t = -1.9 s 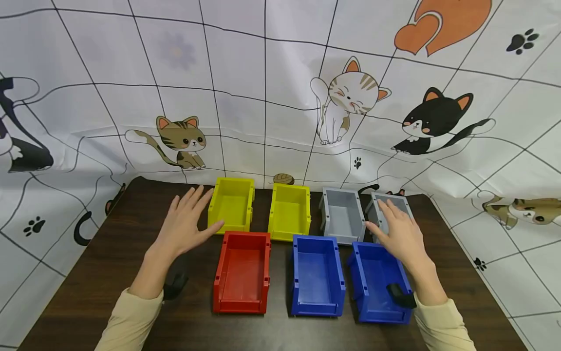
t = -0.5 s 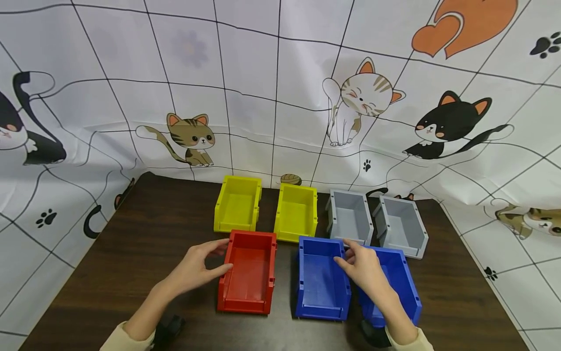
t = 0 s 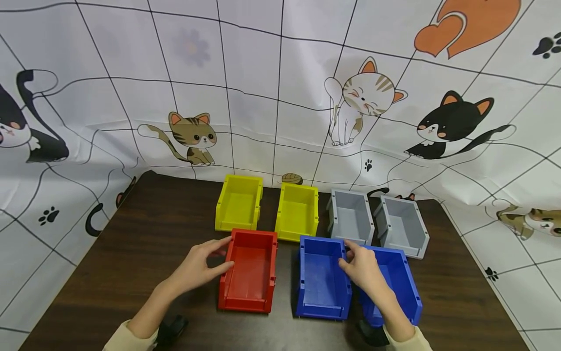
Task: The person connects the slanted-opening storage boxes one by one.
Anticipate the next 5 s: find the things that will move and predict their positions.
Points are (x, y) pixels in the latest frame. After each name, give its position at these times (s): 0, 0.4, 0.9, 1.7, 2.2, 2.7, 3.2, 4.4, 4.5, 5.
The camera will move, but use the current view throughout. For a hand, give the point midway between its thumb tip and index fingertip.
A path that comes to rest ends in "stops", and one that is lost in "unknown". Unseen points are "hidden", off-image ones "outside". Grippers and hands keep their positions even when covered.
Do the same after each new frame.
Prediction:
blue storage bin: (323, 278) (324, 276) (316, 271) (307, 266) stops
right hand: (339, 250) (339, 248) (332, 240) (324, 237) stops

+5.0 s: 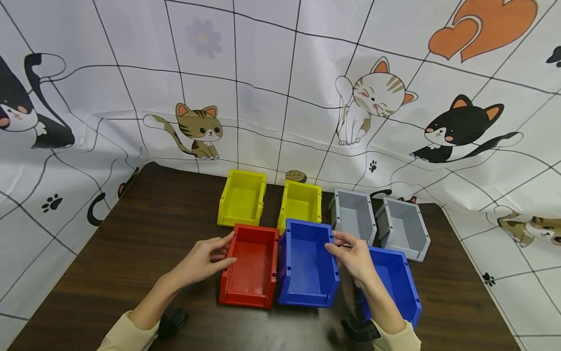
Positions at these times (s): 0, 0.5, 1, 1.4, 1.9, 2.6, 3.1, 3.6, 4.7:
blue storage bin: (309, 263) (308, 264) (307, 264) (305, 265) (304, 264) (304, 264) (303, 265) hidden (296, 277)
right hand: (324, 239) (325, 239) (324, 238) (320, 240) (289, 239) (274, 244) (274, 245) unknown

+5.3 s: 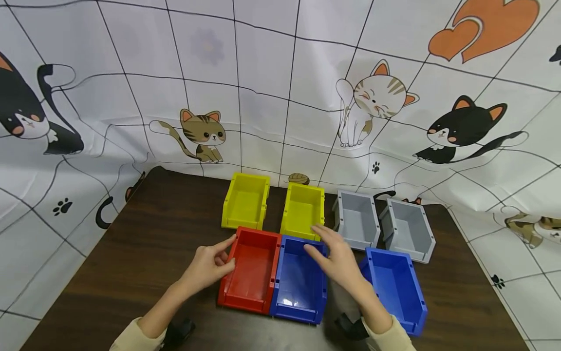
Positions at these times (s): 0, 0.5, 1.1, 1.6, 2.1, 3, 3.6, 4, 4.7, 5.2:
blue storage bin: (301, 280) (300, 279) (296, 275) (292, 272) stops
blue storage bin: (394, 292) (394, 292) (394, 292) (393, 291) (393, 291) (375, 279) (356, 270) (350, 269) stops
right hand: (305, 238) (370, 238) (407, 256) (406, 263) (405, 266) (388, 251) (369, 243) (365, 243) stops

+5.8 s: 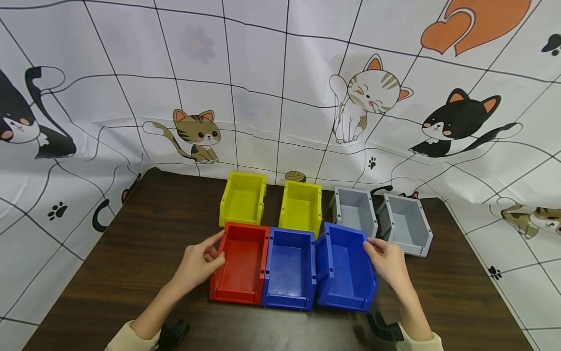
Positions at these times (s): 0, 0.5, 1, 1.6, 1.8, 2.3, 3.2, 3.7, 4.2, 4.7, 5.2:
right hand: (362, 241) (360, 239) (354, 234) (310, 241) (308, 241) unknown

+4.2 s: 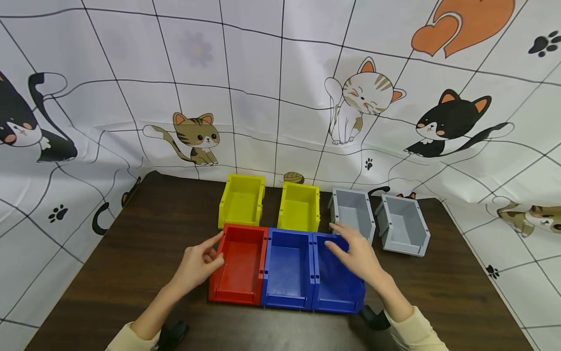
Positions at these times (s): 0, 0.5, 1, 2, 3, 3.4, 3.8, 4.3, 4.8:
red storage bin: (239, 264) (239, 264) (240, 265) (230, 262) (221, 260) stops
blue storage bin: (288, 269) (288, 269) (288, 269) (279, 267) (270, 266) stops
blue storage bin: (338, 273) (338, 273) (338, 273) (329, 271) (318, 269) stops
gray storage bin: (402, 225) (402, 225) (402, 225) (402, 225) (416, 227) (414, 232) (403, 245) (386, 261) (374, 263)
left hand: (220, 243) (220, 243) (220, 243) (210, 242) (201, 240) stops
right hand: (325, 234) (368, 213) (397, 204) (417, 217) (432, 220) (433, 223) (420, 234) (402, 245) (392, 248)

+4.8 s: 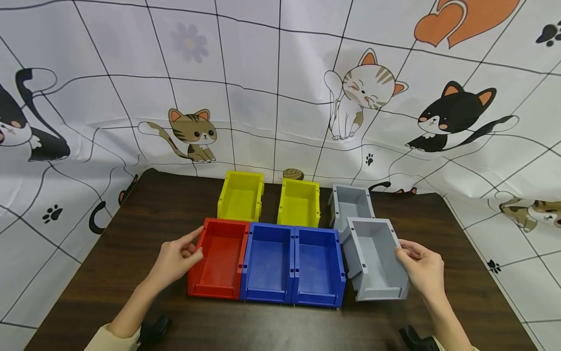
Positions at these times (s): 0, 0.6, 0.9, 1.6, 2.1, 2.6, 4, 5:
gray storage bin: (375, 259) (374, 260) (372, 260) (373, 260) (370, 260) (369, 263) (364, 270) (358, 269)
right hand: (393, 244) (391, 247) (390, 247) (385, 234) (339, 235) (335, 238) (330, 245) (369, 207)

